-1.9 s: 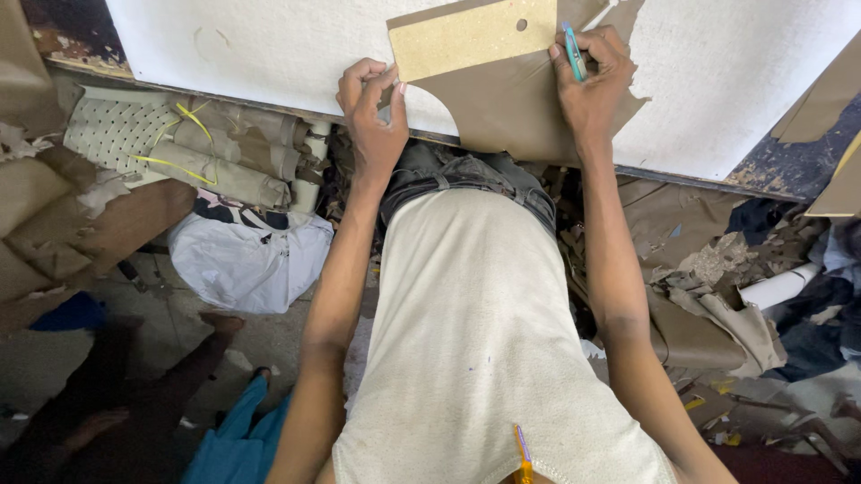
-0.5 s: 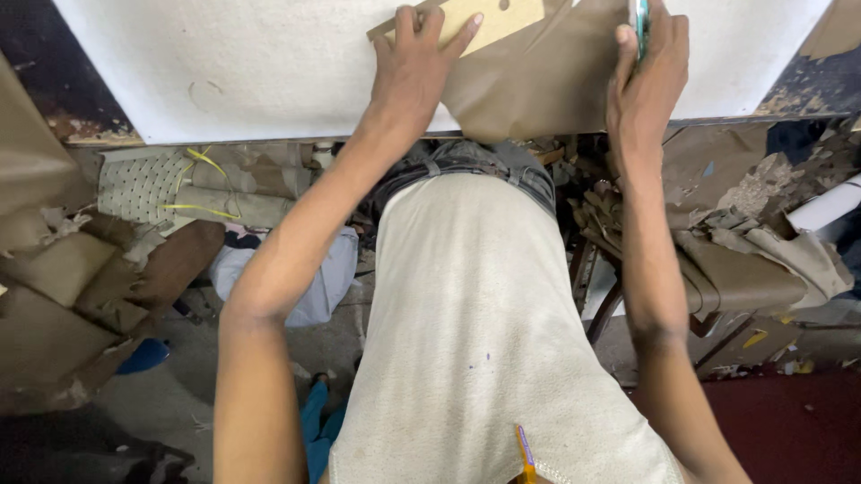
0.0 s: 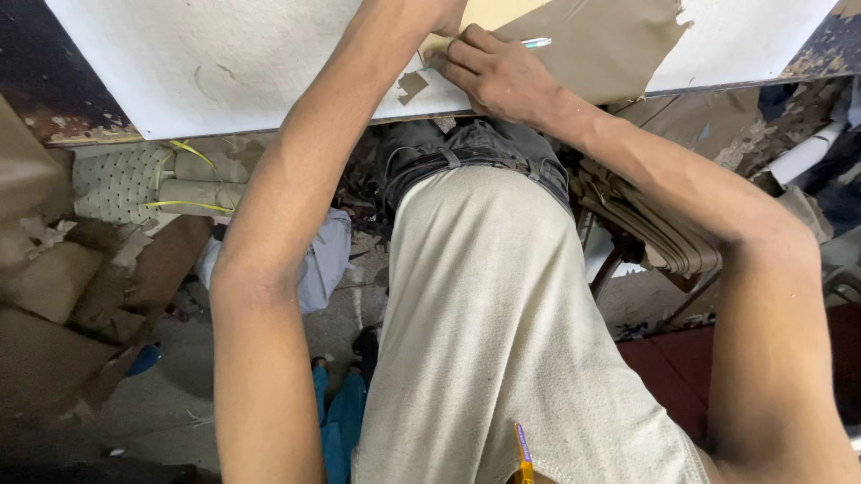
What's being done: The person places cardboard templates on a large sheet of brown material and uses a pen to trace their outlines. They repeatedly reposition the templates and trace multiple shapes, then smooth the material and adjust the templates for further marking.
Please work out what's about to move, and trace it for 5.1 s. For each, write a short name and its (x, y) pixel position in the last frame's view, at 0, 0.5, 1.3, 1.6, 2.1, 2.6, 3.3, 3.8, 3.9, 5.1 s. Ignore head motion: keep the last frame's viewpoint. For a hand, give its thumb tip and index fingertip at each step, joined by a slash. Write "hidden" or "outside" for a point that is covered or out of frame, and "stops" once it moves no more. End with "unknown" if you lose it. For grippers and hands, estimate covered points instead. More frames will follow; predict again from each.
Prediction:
teal pen-style cutter: (533, 43) (555, 17) outside outside (639, 27) (754, 7) outside (612, 50) (608, 46) outside
narrow cardboard template: (498, 2) (486, 14) outside (484, 4) outside (730, 38) outside stops
ragged brown leather piece: (599, 51) (544, 68) (544, 68) (544, 68) (559, 40) outside (620, 24) (580, 29) (573, 35) outside
narrow rectangular leather cutout: hidden hidden hidden hidden outside (748, 18) outside outside outside hidden
right hand: (461, 76)/(430, 50) (557, 41)/(535, 19) outside (581, 30)/outside (636, 44)/(639, 23) (657, 82)/(688, 44) outside (603, 64)/(626, 38) (601, 59)/(615, 36) outside

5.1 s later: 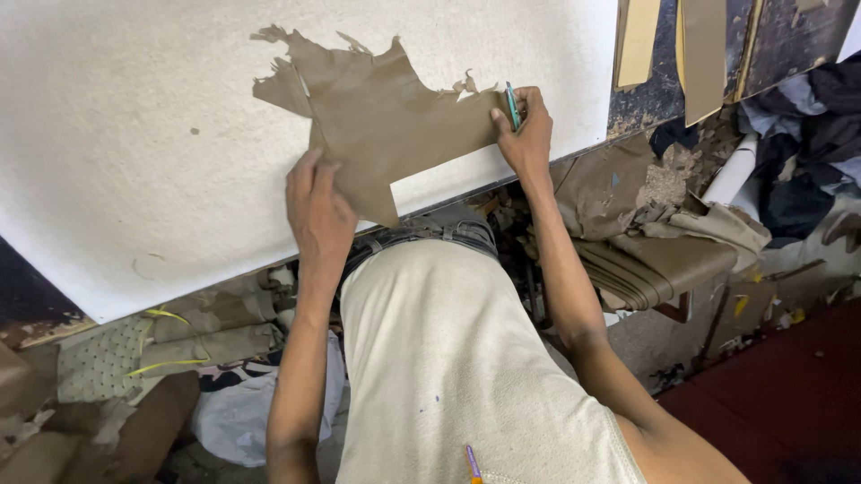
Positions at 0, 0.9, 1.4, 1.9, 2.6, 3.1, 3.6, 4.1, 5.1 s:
teal pen-style cutter: (513, 105) (590, 63) (601, 9) outside outside (421, 101) (397, 114) (428, 79) (348, 145)
wide cardboard template with writing: hidden hidden hidden hidden (415, 97) (372, 123) (355, 130) (359, 136) (370, 128)
ragged brown leather piece: (377, 124) (391, 140) stops
left hand: (333, 188)/(338, 161) (522, 164)/(519, 115) (389, 160)/(361, 123) (335, 184)/(298, 154) (322, 183)/(307, 195) (325, 186)/(321, 197) (365, 201)/(338, 185) (375, 211)/(321, 198) (432, 190)/(398, 148)
right hand: (494, 108)/(508, 105) (581, 35)/(565, 53) unknown

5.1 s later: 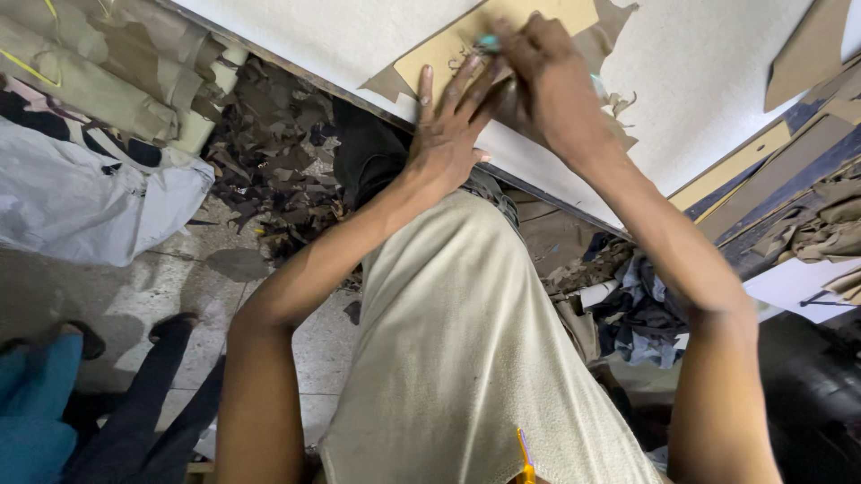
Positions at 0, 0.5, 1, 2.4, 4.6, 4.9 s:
teal pen-style cutter: (488, 43) (533, 26) outside hidden hidden hidden
wide cardboard template with writing: (491, 43) (502, 34) (496, 31) (514, 56) hidden (528, 63)
left hand: (483, 148)/(495, 85) (509, 155)/(502, 103) (516, 143)/(533, 66) (504, 112)/(530, 34) unknown
right hand: (523, 74)/(503, 29) (466, 73)/(439, 48) outside unknown

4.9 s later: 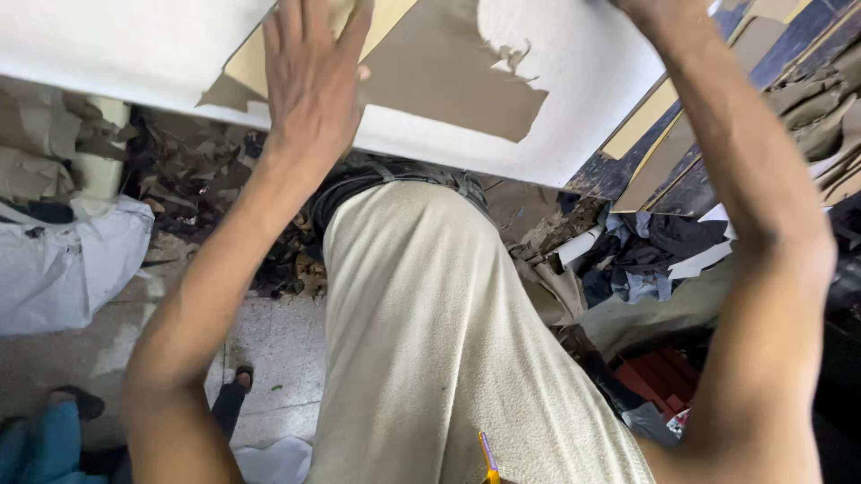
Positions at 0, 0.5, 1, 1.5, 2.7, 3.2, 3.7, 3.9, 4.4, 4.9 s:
teal pen-style cutter: hidden hidden (372, 39) outside (805, 11) (517, 110) (542, 99) (542, 111) (532, 101) (494, 99)
wide cardboard template with writing: (316, 43) outside outside outside outside outside hidden hidden hidden hidden
ragged brown leather piece: (437, 70) (437, 70) (437, 70) (437, 70) (437, 70) (412, 56) (429, 53) (436, 68) (458, 84) (434, 81)
wide rectangular leather cutout: hidden (312, 17) outside outside outside hidden hidden hidden hidden hidden
left hand: (362, 69)/outside outside (266, 60)/(241, 3) (325, 99)/(332, 34) outside outside unknown

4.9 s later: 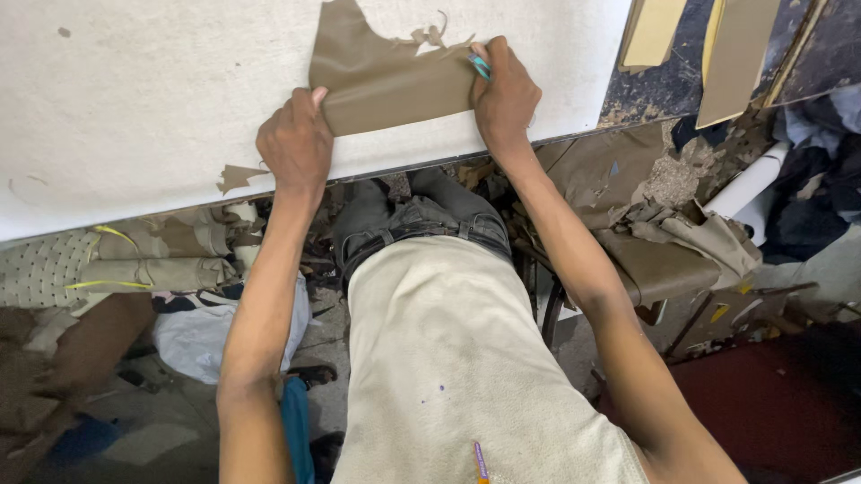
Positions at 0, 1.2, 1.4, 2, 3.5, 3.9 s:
teal pen-style cutter: (479, 65) (709, 53) (575, 109) (505, 126) (510, 98) (359, 81)
narrow cardboard template: (655, 30) (665, 13) (508, 53) (393, 101) (396, 100) (414, 93)
ragged brown leather piece: (383, 83) (395, 111) stops
left hand: (319, 87)/(311, 110) (320, 129)/(302, 92) (311, 130)/(285, 104) (344, 133)/(326, 100) (379, 136)/(368, 103) (440, 169)/(427, 118)
right hand: (478, 44)/(486, 54) (654, 29)/(671, 45) (556, 80)/(559, 89) (469, 110)/(476, 91) (493, 98)/(490, 91) (389, 96)/(359, 72)

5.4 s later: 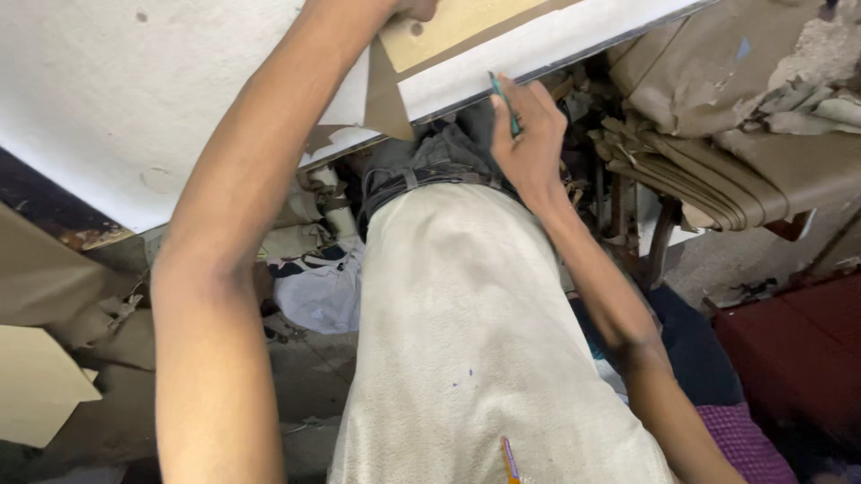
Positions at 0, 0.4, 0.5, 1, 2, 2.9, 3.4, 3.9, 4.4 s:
teal pen-style cutter: (503, 102) (502, 96) (502, 94) (500, 87) hidden outside outside outside hidden
ragged brown leather piece: (417, 74) (417, 74) (417, 74) (417, 74) (417, 74) (393, 13) (368, 63) (284, 154) hidden
right hand: (499, 95)/(501, 73) (393, 54)/(384, 29) (400, 70)/(390, 41) (506, 99)/(501, 78) outside outside outside (355, 86)/(330, 62) (255, 121)/(235, 102)

